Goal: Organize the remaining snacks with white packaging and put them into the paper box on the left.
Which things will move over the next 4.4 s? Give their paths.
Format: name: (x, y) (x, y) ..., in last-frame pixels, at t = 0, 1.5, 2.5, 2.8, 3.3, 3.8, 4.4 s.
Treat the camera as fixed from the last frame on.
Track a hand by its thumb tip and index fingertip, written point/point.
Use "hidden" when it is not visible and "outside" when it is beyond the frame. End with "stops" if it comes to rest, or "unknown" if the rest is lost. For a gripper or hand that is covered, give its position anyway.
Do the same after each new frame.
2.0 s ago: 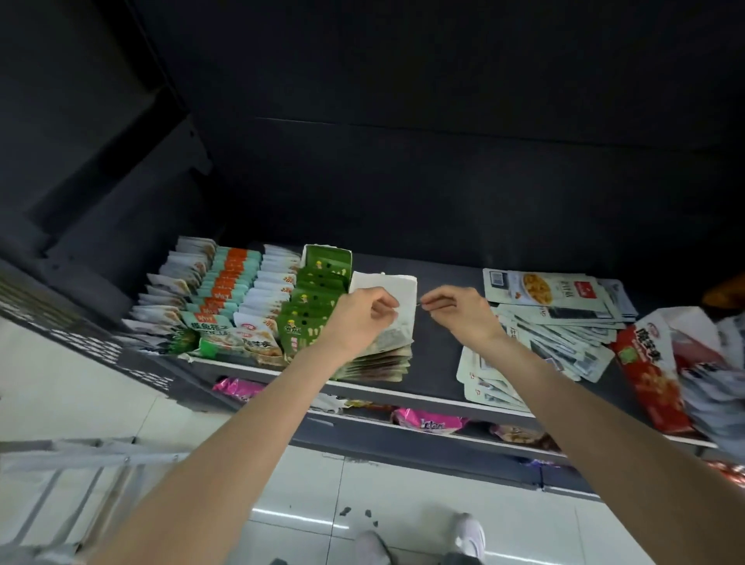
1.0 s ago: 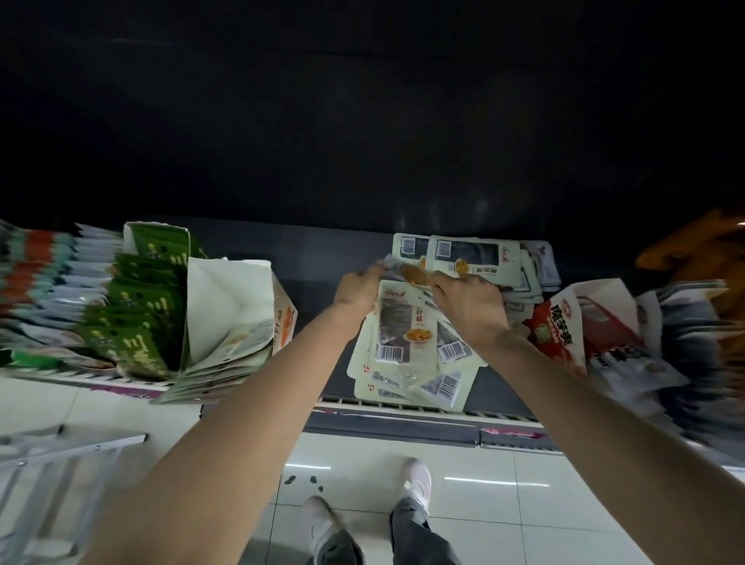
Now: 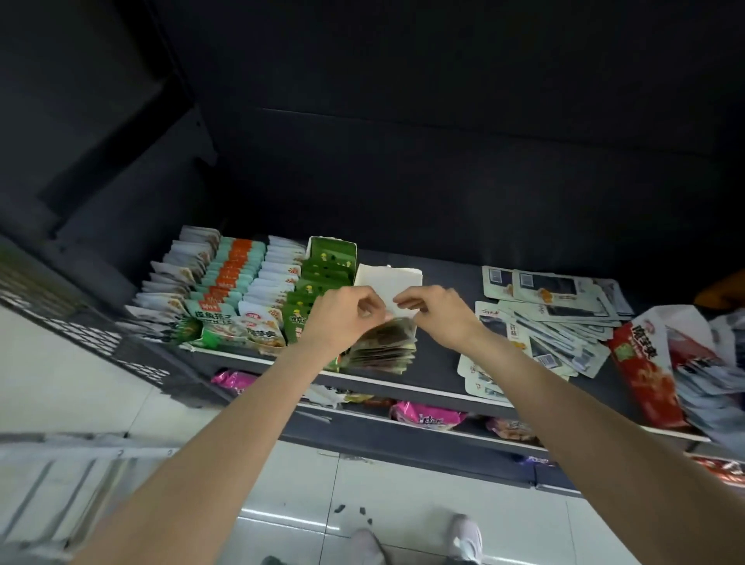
white enoki mushroom snack packet: (498, 330) (443, 242) (381, 327) (381, 327) (381, 327) hidden hidden
white enoki mushroom snack packet: hidden (519, 340) (519, 340) (514, 334) (520, 295) (391, 281) (382, 325)
left hand: (391, 311)/(384, 307) (413, 255)/(393, 211) (472, 313)/(472, 306) (475, 324)/(463, 331) (501, 278)/(505, 279) (375, 280)/(367, 271) (488, 295)/(494, 283)
right hand: (422, 315)/(394, 302) (461, 251)/(455, 237) (500, 334)/(507, 311) (495, 364)/(504, 334) (514, 307)/(517, 303) (407, 289)/(404, 289) (518, 313)/(526, 289)

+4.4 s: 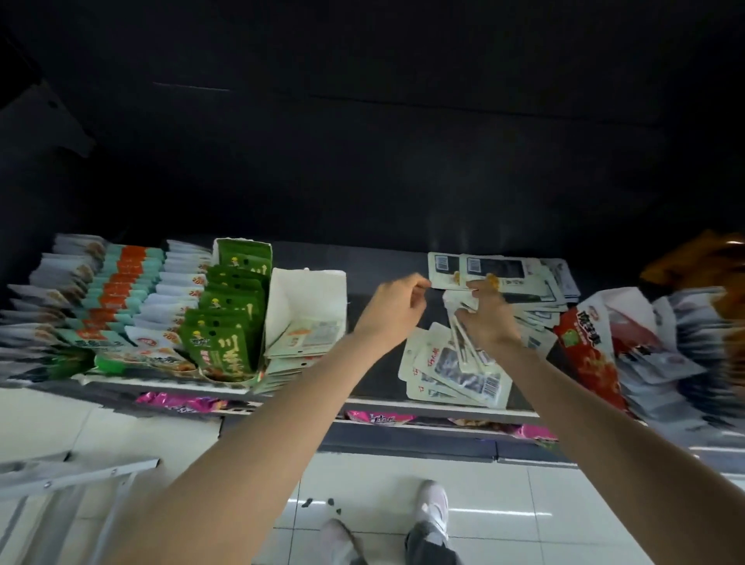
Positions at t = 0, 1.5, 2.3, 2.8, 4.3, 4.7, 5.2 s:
white enoki mushroom snack packet: (499, 273) (303, 292) (302, 322) (302, 337) hidden hidden hidden
white enoki mushroom snack packet: hidden (450, 284) (450, 284) (472, 269) hidden (305, 331) (305, 331)
white enoki mushroom snack packet: (463, 372) (463, 372) (463, 372) (463, 372) (463, 372) (449, 361) (425, 288)
left hand: (422, 296)/(430, 281) (266, 276)/(208, 191) (317, 307)/(327, 286) (432, 309)/(426, 291) (341, 306)/(349, 285) (430, 354)/(416, 346) (421, 257)/(417, 281)
right hand: (460, 310)/(469, 282) (317, 285)/(295, 272) (353, 300)/(347, 292) (462, 299)/(496, 252) (399, 309)/(383, 289) (448, 372)/(466, 323) (453, 295)/(452, 295)

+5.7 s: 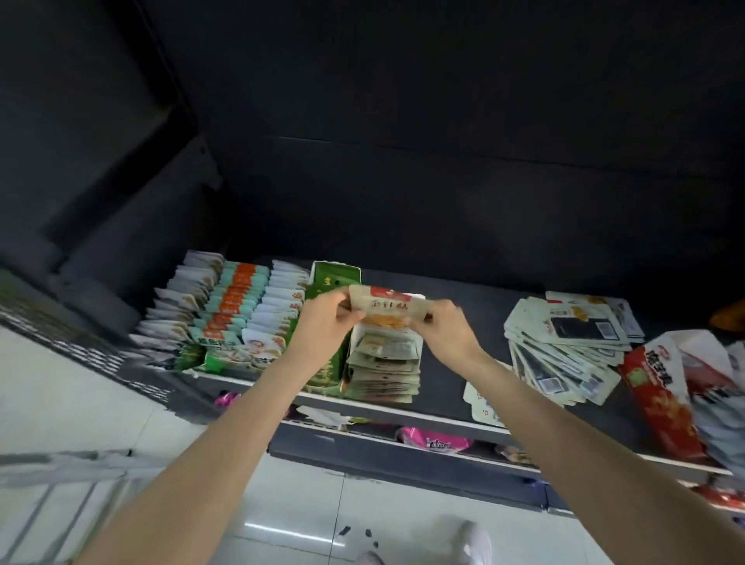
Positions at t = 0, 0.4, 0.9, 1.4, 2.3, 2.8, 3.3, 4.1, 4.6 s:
white enoki mushroom snack packet: (509, 402) (509, 402) (498, 391) (482, 292) hidden hidden hidden hidden hidden
white enoki mushroom snack packet: hidden hidden hidden (520, 408) (520, 408) (518, 357) (408, 298) hidden hidden
white enoki mushroom snack packet: (579, 326) (579, 326) (579, 326) (579, 326) (579, 326) (579, 326) (579, 326) (579, 326) (542, 312)
left hand: (364, 313)/(365, 301) (433, 328)/(443, 321) (475, 381)/(459, 374) (455, 269)/(453, 256) (472, 353)/(478, 351) (504, 335)/(503, 345) (381, 293)/(378, 290) (521, 342)/(513, 319) (508, 343)/(484, 313)
right hand: (409, 318)/(403, 319) (478, 336)/(459, 316) (511, 396)/(517, 359) (498, 306)/(498, 303) (509, 390)/(510, 358) (512, 392)/(504, 345) (429, 298)/(427, 303) (557, 346)/(586, 315) (567, 323)/(566, 340)

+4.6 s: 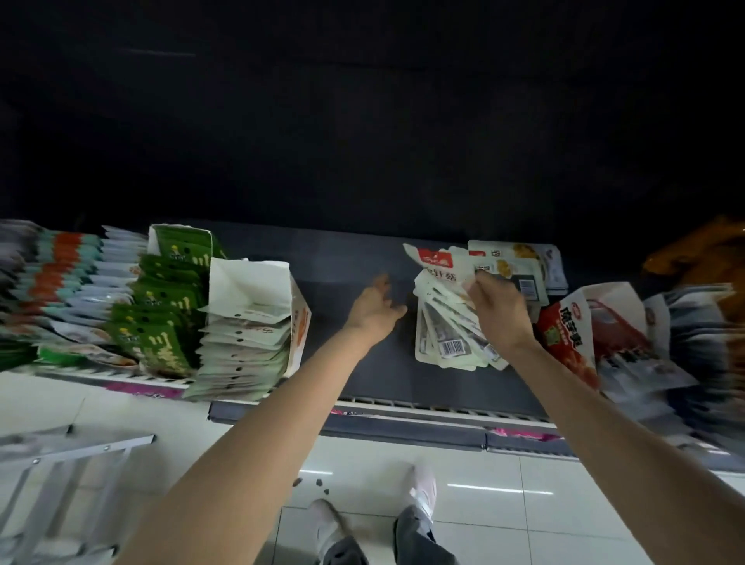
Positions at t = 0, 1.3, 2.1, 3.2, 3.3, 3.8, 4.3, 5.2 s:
white enoki mushroom snack packet: (447, 269) (247, 298) hidden hidden hidden hidden hidden hidden
white enoki mushroom snack packet: hidden (492, 283) (414, 248) (248, 294) (248, 294) (248, 294) hidden hidden
white enoki mushroom snack packet: hidden hidden hidden (492, 265) (492, 265) (477, 279) (366, 258) (245, 297)
left hand: (405, 309)/(386, 273) (403, 308)/(399, 273) (386, 241)/(385, 236) (358, 289)/(370, 267) (386, 299)/(388, 268) (427, 309)/(434, 287) (334, 240)/(345, 250) (218, 295)/(234, 280)
right hand: (470, 282)/(467, 304) (445, 302)/(470, 270) (440, 241)/(429, 228) (413, 304)/(424, 276) (438, 308)/(460, 278) (477, 303)/(480, 301) (382, 267)/(383, 239) (285, 298)/(269, 283)

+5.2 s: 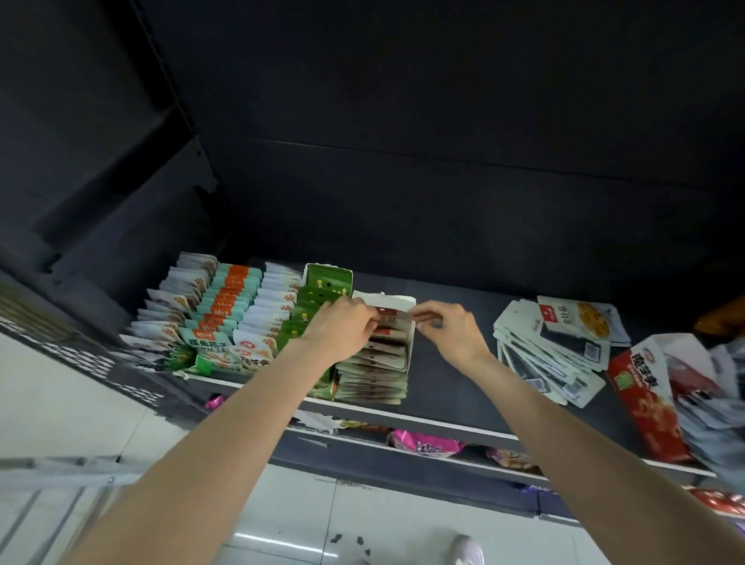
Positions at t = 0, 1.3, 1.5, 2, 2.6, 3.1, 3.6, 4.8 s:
white enoki mushroom snack packet: (575, 318) (499, 343) (465, 323) (381, 304) (381, 317) (381, 317) (381, 317) hidden
white enoki mushroom snack packet: hidden hidden (567, 341) (567, 341) (567, 341) (531, 335) (499, 321) (375, 319)
left hand: (376, 317)/(380, 308) (473, 322)/(474, 323) (454, 291)/(456, 287) (356, 287)/(359, 281) (464, 331)/(478, 318) (486, 353)/(484, 332) (477, 316)/(468, 316) (484, 337)/(487, 319)
right hand: (422, 325)/(408, 313) (501, 348)/(513, 308) (481, 314)/(481, 314) (401, 303)/(394, 298) (496, 349)/(497, 326) (508, 345)/(509, 339) (509, 307)/(514, 299) (505, 345)/(510, 322)

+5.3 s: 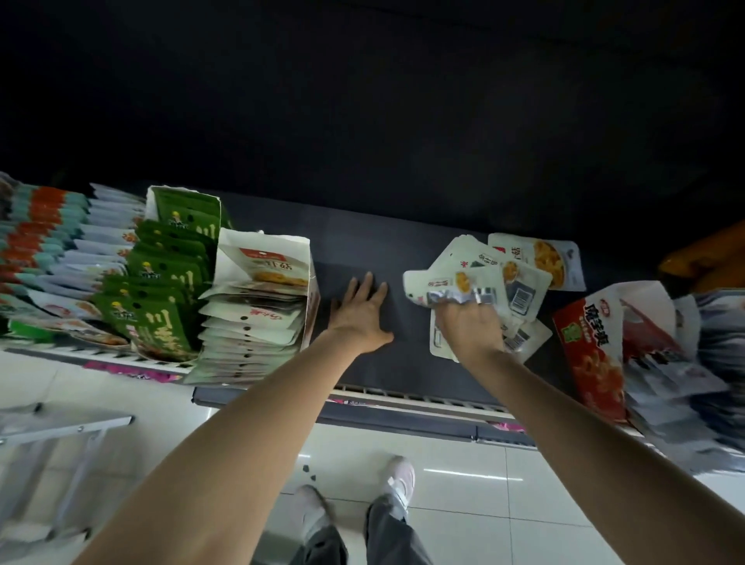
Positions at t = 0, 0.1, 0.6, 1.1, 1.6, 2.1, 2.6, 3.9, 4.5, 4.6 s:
white enoki mushroom snack packet: (455, 290) (434, 289) (324, 217) (256, 262) (262, 268) (262, 268) (262, 268) hidden hidden hidden
white enoki mushroom snack packet: hidden (497, 286) (497, 286) (497, 286) (497, 286) (470, 285) (424, 230) (265, 263) stops
white enoki mushroom snack packet: hidden hidden hidden hidden hidden hidden hidden (488, 282) (442, 277) (420, 260)
left hand: (392, 332)/(383, 279) (396, 314)/(381, 278) (296, 225)/(293, 191) (207, 257)/(212, 237) (388, 285)/(391, 266) (399, 339)/(379, 271) (383, 236)/(384, 236) (392, 317)/(385, 273) (401, 304)/(385, 282) (407, 282)/(388, 266)
right hand: (447, 335)/(451, 324) (429, 309)/(435, 307) (360, 217)/(355, 207) (284, 260)/(272, 253) (423, 285)/(421, 263) (462, 312)/(465, 297) (447, 229)/(442, 219) (446, 307)/(471, 271) (463, 294)/(457, 291) (461, 284)/(449, 283)

